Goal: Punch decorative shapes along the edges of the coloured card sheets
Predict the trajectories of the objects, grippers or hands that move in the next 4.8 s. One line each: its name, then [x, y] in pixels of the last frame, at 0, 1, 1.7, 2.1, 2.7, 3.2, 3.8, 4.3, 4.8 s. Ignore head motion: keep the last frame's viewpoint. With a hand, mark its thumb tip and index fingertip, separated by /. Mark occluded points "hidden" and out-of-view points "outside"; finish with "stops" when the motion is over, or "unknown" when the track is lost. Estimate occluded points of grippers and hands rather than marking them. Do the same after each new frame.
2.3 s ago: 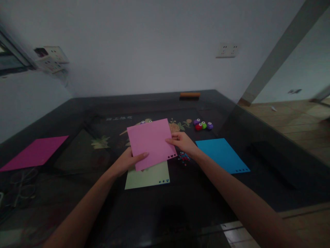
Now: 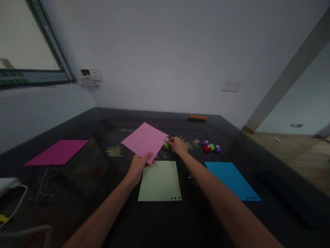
light pink card sheet: [145, 141] [150, 143] [160, 145] [174, 153] [173, 154] [173, 155] [177, 159] stops
purple craft punch: [168, 139] [175, 140] [204, 167] [208, 166] stops
left hand: [153, 153]/[153, 154] [158, 156]/[158, 155] [169, 160]/[167, 162] [184, 168]/[183, 175] [183, 173]/[183, 186] [183, 174]/[183, 185] [186, 178]/[186, 188] stops
right hand: [167, 141]/[169, 140] [174, 141]/[174, 140] [201, 168]/[198, 162] [205, 168]/[200, 161] [203, 171]/[198, 164] stops

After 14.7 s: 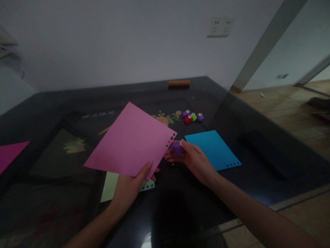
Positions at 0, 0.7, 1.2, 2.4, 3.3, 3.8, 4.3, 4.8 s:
light pink card sheet: [131, 143] [128, 140] [128, 140] [128, 138] [140, 138] [141, 138] [144, 140] [147, 140]
purple craft punch: [177, 147] [181, 144] [177, 147] [177, 144] [183, 139] [195, 121] [198, 121] [195, 122]
left hand: [151, 162]/[155, 172] [149, 159]/[151, 172] [148, 160]/[152, 170] [145, 157]/[151, 162] [148, 158]/[147, 172] [148, 158]/[151, 167] [149, 160]/[150, 172] [150, 162]/[149, 175]
right hand: [180, 140]/[170, 145] [184, 136]/[171, 143] [176, 139]/[172, 148] [179, 137]/[173, 141] [179, 140]/[178, 135] [192, 127]/[193, 118] [197, 124]/[197, 119] [195, 123]/[196, 117]

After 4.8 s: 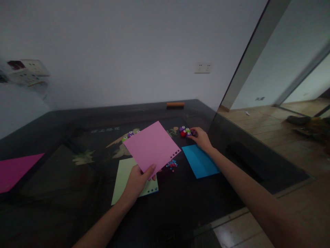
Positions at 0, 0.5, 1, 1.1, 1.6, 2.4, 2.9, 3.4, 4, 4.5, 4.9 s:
light pink card sheet: [153, 148] [160, 152] [165, 151] [165, 151] [166, 151] [201, 145] [206, 155] [206, 156] [206, 158] stops
left hand: [156, 165]/[155, 176] [161, 171]/[159, 179] [153, 161]/[153, 163] [152, 161]/[152, 163] [152, 160]/[152, 164] [188, 149]/[189, 150] [194, 160]/[195, 155] [206, 180]/[204, 167] [201, 175]/[202, 166] stops
right hand: [189, 136]/[190, 131] [180, 147]/[178, 145] [182, 149]/[182, 146] [181, 150]/[182, 147] [181, 150]/[182, 147] [214, 146]/[213, 142] [217, 154]/[216, 152] [217, 155]/[217, 153] [217, 156]/[217, 153] [200, 142]/[197, 143] [187, 142]/[185, 145]

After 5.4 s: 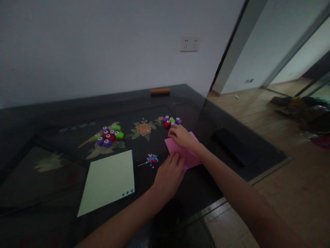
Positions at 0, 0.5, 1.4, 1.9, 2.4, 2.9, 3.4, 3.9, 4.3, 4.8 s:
left hand: [183, 169]/[184, 159] [183, 170]/[184, 160] [185, 170]/[186, 156] [111, 155]/[117, 151] [100, 162]/[105, 156] [105, 166]/[106, 155] [107, 169]/[106, 156] [106, 169]/[106, 157] [98, 164]/[102, 156] [97, 162]/[100, 157]
right hand: [171, 133]/[170, 135] [193, 128]/[189, 130] [193, 128]/[190, 130] [192, 126]/[191, 127] [186, 123]/[186, 124] [134, 153]/[134, 150] [124, 167]/[126, 152] [124, 166]/[124, 150] [124, 167]/[124, 152] [125, 166]/[121, 150]

